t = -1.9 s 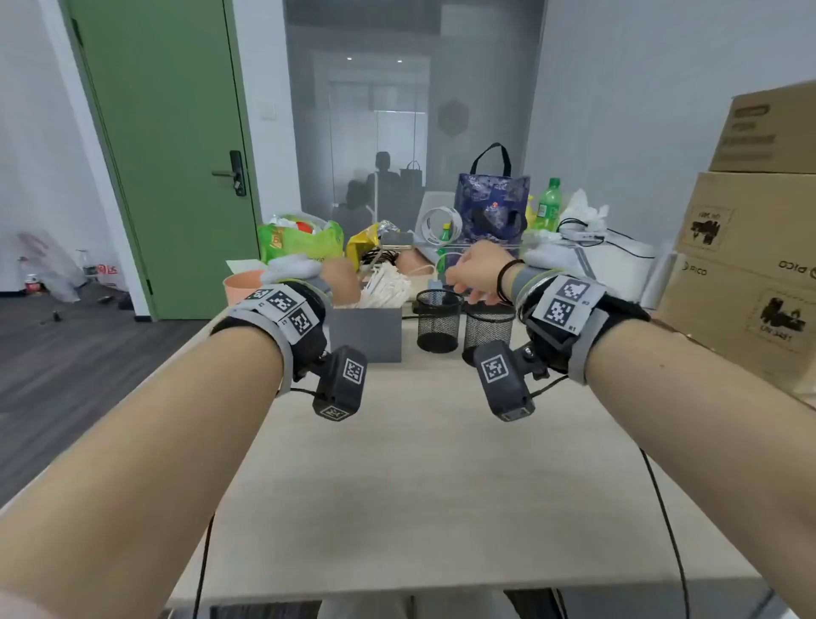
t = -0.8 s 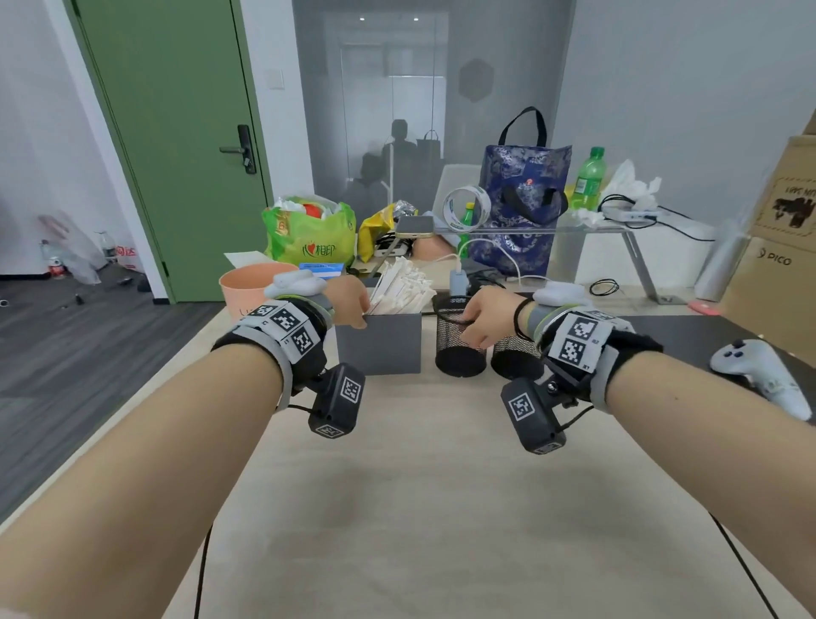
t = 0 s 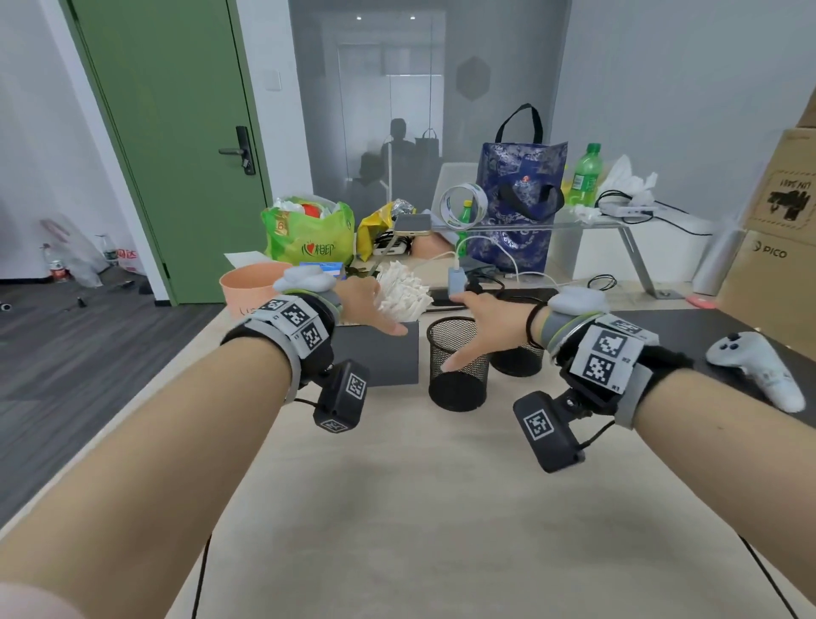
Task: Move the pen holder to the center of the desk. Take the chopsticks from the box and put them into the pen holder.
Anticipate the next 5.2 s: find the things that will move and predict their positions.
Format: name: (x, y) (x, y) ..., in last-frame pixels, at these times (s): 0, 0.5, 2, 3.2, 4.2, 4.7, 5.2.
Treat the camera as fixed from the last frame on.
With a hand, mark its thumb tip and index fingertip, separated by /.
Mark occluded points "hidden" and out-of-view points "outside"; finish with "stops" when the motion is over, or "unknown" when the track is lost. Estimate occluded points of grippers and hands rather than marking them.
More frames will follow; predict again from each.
bunch of paper-wrapped chopsticks: (400, 294) (403, 293) (394, 286) (356, 246) (471, 307) (467, 338) (457, 333)
left hand: (401, 332)/(374, 293) (396, 318)/(370, 317) (393, 309)/(374, 306) (377, 228)/(355, 236) (498, 295)/(472, 278) (464, 243)/(447, 276) (383, 312)/(358, 296)
right hand: (443, 367)/(453, 297) (436, 363)/(448, 301) (437, 363)/(446, 302) (448, 372)/(454, 309) (488, 362)/(504, 300) (461, 340)/(480, 312) (445, 342)/(469, 291)

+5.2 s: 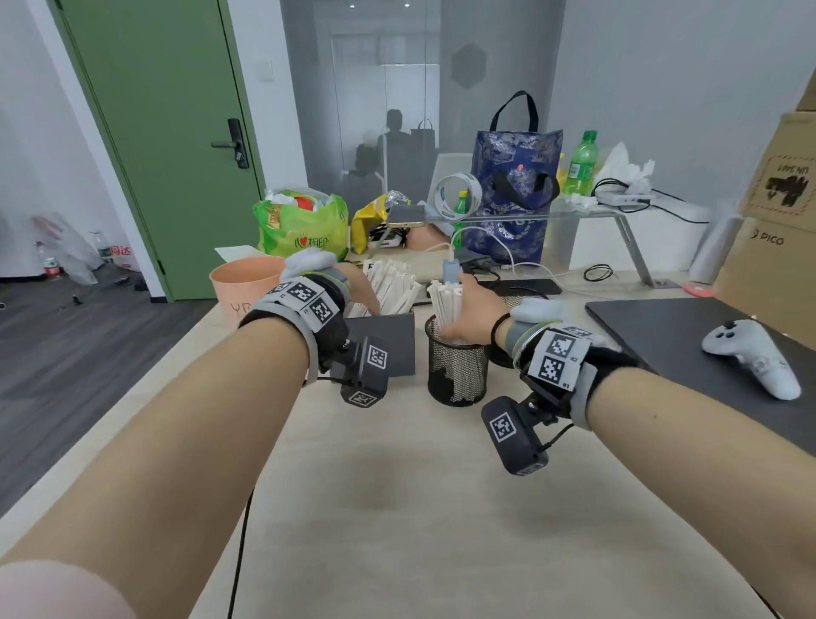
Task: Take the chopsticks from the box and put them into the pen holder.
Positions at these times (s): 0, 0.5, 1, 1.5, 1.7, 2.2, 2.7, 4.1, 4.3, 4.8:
bunch of paper-wrapped chopsticks: (450, 324) (453, 321) (453, 320) (454, 320) (453, 319) (454, 319) (453, 319) (479, 316) (482, 319) (485, 319)
bunch of paper-wrapped chopsticks: (388, 288) (390, 290) (373, 268) (383, 281) (380, 274) (382, 280) (349, 265) (424, 261) (433, 273) (448, 272)
left hand: (375, 304)/(350, 289) (390, 320)/(370, 316) (380, 287)/(364, 275) (397, 304)/(370, 299) (387, 287)/(371, 287) (379, 292)/(370, 296) (371, 277)/(350, 274) (428, 221)/(418, 224) (443, 241)/(432, 244) (460, 226)/(442, 237)
right hand: (438, 334)/(463, 282) (441, 332)/(457, 291) (441, 332)/(456, 297) (442, 332)/(459, 297) (443, 332)/(458, 296) (444, 332)/(459, 296) (442, 332)/(456, 294) (469, 296)/(468, 291) (459, 302)/(468, 291) (467, 300)/(469, 293)

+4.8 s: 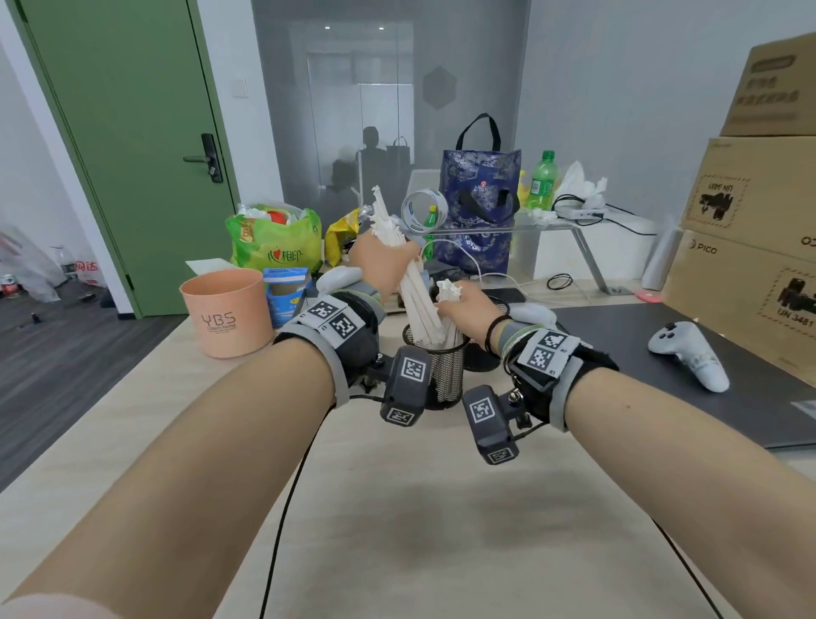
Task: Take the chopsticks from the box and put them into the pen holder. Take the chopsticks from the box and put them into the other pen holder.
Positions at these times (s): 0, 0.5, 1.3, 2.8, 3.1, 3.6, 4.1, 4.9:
black mesh pen holder: (437, 368) (437, 368) (437, 368) (437, 368) (437, 368) (437, 368) (454, 369) (430, 334)
black mesh pen holder: (479, 354) (479, 354) (479, 354) (479, 354) (479, 354) (479, 354) (479, 342) (479, 329)
bunch of paper-wrapped chopsticks: (449, 325) (452, 336) (450, 338) (487, 347) (464, 341) (462, 347) (432, 278) (432, 278)
bunch of paper-wrapped chopsticks: (411, 281) (428, 322) (432, 333) (478, 344) (458, 338) (450, 344) (423, 278) (423, 278)
single paper-wrapped chopstick: hidden hidden hidden (415, 300) (402, 259) hidden hidden hidden
left hand: (422, 238)/(404, 248) (444, 297)/(432, 291) (439, 263)/(435, 285) (406, 347)/(403, 355) (421, 275)/(422, 284) (449, 303)/(437, 254) (418, 309)/(422, 303) (422, 315)/(428, 312)
right hand: (431, 307)/(433, 301) (439, 315)/(444, 315) (444, 326)/(445, 309) (464, 323)/(476, 309) (457, 315)/(463, 305) (445, 306)/(467, 272) (452, 372)/(458, 335) (479, 333)/(488, 339)

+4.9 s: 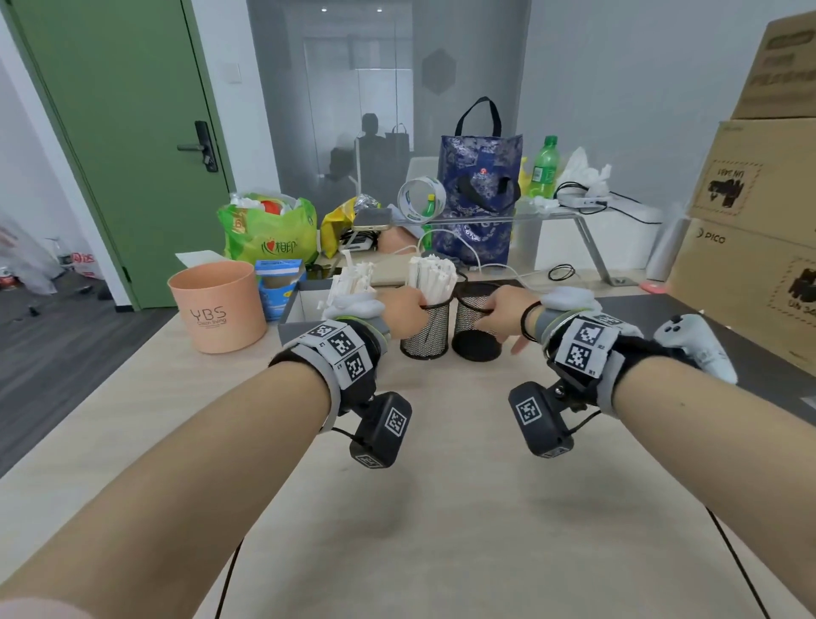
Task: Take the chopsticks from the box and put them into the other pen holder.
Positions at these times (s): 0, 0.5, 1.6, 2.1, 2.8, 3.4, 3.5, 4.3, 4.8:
black mesh pen holder: (427, 328) (438, 319) (414, 298) stops
black mesh pen holder: (477, 324) (458, 344) (432, 336) (426, 333) (424, 334) (426, 334) (426, 333) (427, 334) (425, 342)
bunch of paper-wrapped chopsticks: (351, 278) (351, 278) (351, 278) (355, 284) (355, 285) (342, 266) (340, 269) (345, 279) (331, 273)
left hand: (418, 309)/(425, 306) (426, 283)/(433, 273) (335, 313)/(319, 315) (385, 300)/(345, 270) (366, 312)/(337, 303) (361, 278)/(324, 277) (355, 287)/(326, 281) (360, 294)/(344, 292) (348, 277)/(327, 283)
right hand: (478, 328)/(487, 333) (459, 343)/(485, 350) (428, 334)/(443, 337) (421, 332)/(440, 335) (420, 334)/(438, 332) (421, 333)/(441, 331) (421, 334)/(441, 332) (419, 334)/(438, 332) (419, 347)/(441, 341)

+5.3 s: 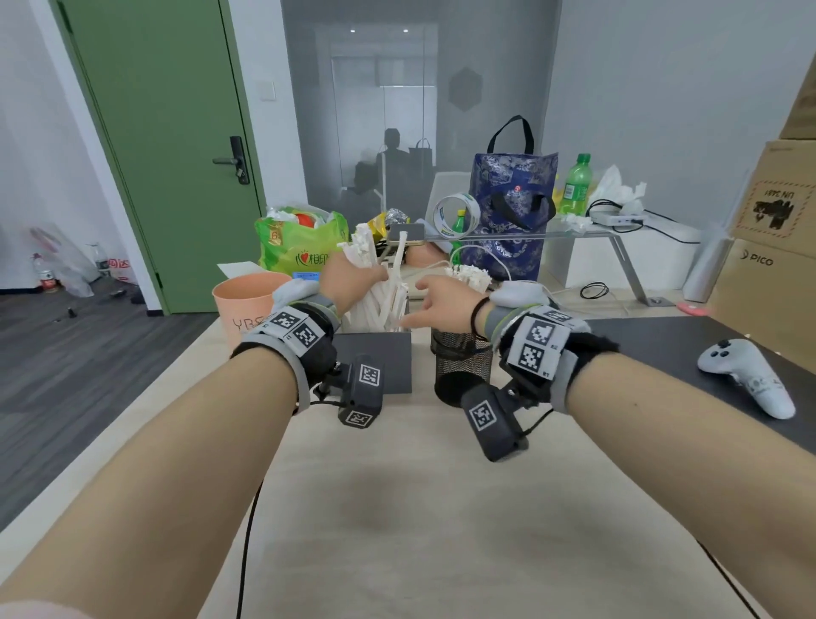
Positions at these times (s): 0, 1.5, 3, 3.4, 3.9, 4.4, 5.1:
bunch of paper-wrapped chopsticks: (372, 277) (434, 253) (455, 328) (466, 330) stops
bunch of paper-wrapped chopsticks: hidden (401, 308) (401, 308) (399, 294) (404, 294) (385, 278) (401, 299)
left hand: (393, 272)/(379, 274) (451, 224)/(440, 227) (361, 308)/(357, 315) (397, 330)/(370, 322) (403, 332)/(380, 326) (397, 303)/(385, 318) (412, 315)/(385, 309)
right hand: (398, 320)/(417, 296) (490, 274)/(488, 267) (424, 325)/(465, 305) (451, 323)/(461, 318) (449, 323)/(462, 309) stops

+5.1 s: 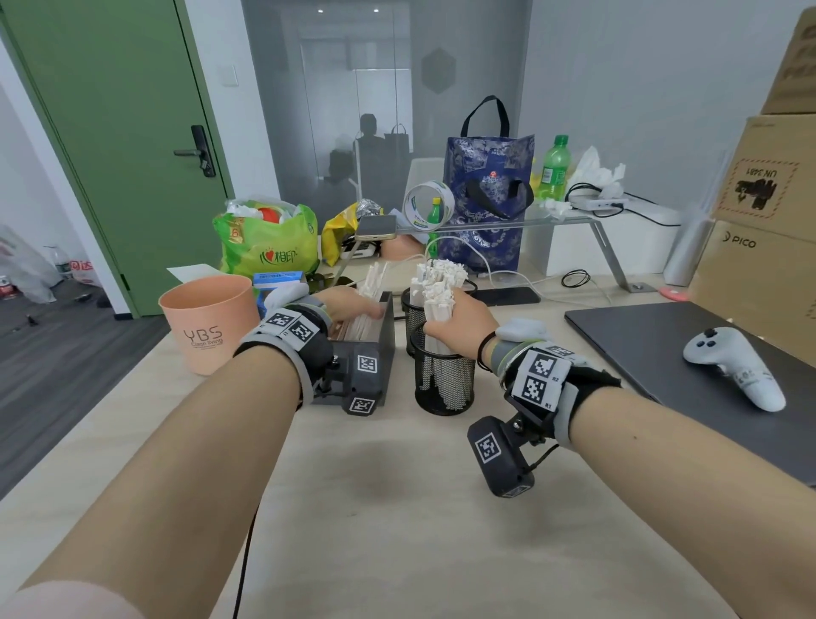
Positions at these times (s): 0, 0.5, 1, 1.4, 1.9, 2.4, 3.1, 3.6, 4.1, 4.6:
black mesh pen holder: (444, 371) (444, 371) (444, 371) (444, 371) (444, 371) (444, 371) (455, 387) (455, 388) (446, 385) (422, 378)
gray box: (357, 352) (357, 352) (357, 352) (357, 352) (357, 352) (357, 352) (357, 352) (357, 352) (338, 382) (329, 396)
bunch of paper-wrapped chopsticks: (441, 332) (434, 334) (439, 335) (451, 334) (469, 340) (472, 341) (467, 354) stops
bunch of paper-wrapped chopsticks: (366, 303) (342, 290) (352, 304) (346, 288) (366, 244) (406, 297) (448, 353) (455, 365) (423, 362) (423, 362)
left hand: (382, 316)/(354, 310) (364, 292)/(341, 298) (372, 320)/(338, 316) (361, 297)/(345, 299) (391, 226)/(377, 233) (424, 275)/(414, 279) (465, 296)/(443, 259) (486, 314)/(473, 279) (380, 352)/(358, 346) (386, 353)/(370, 327)
right hand: (424, 326)/(435, 310) (407, 323)/(423, 313) (422, 325)/(430, 324) (438, 318)/(441, 312) (459, 317)/(460, 310) (455, 321)/(455, 307) (455, 346)/(454, 326) (455, 361)/(459, 338) (436, 386)/(448, 337) (461, 367)/(459, 314)

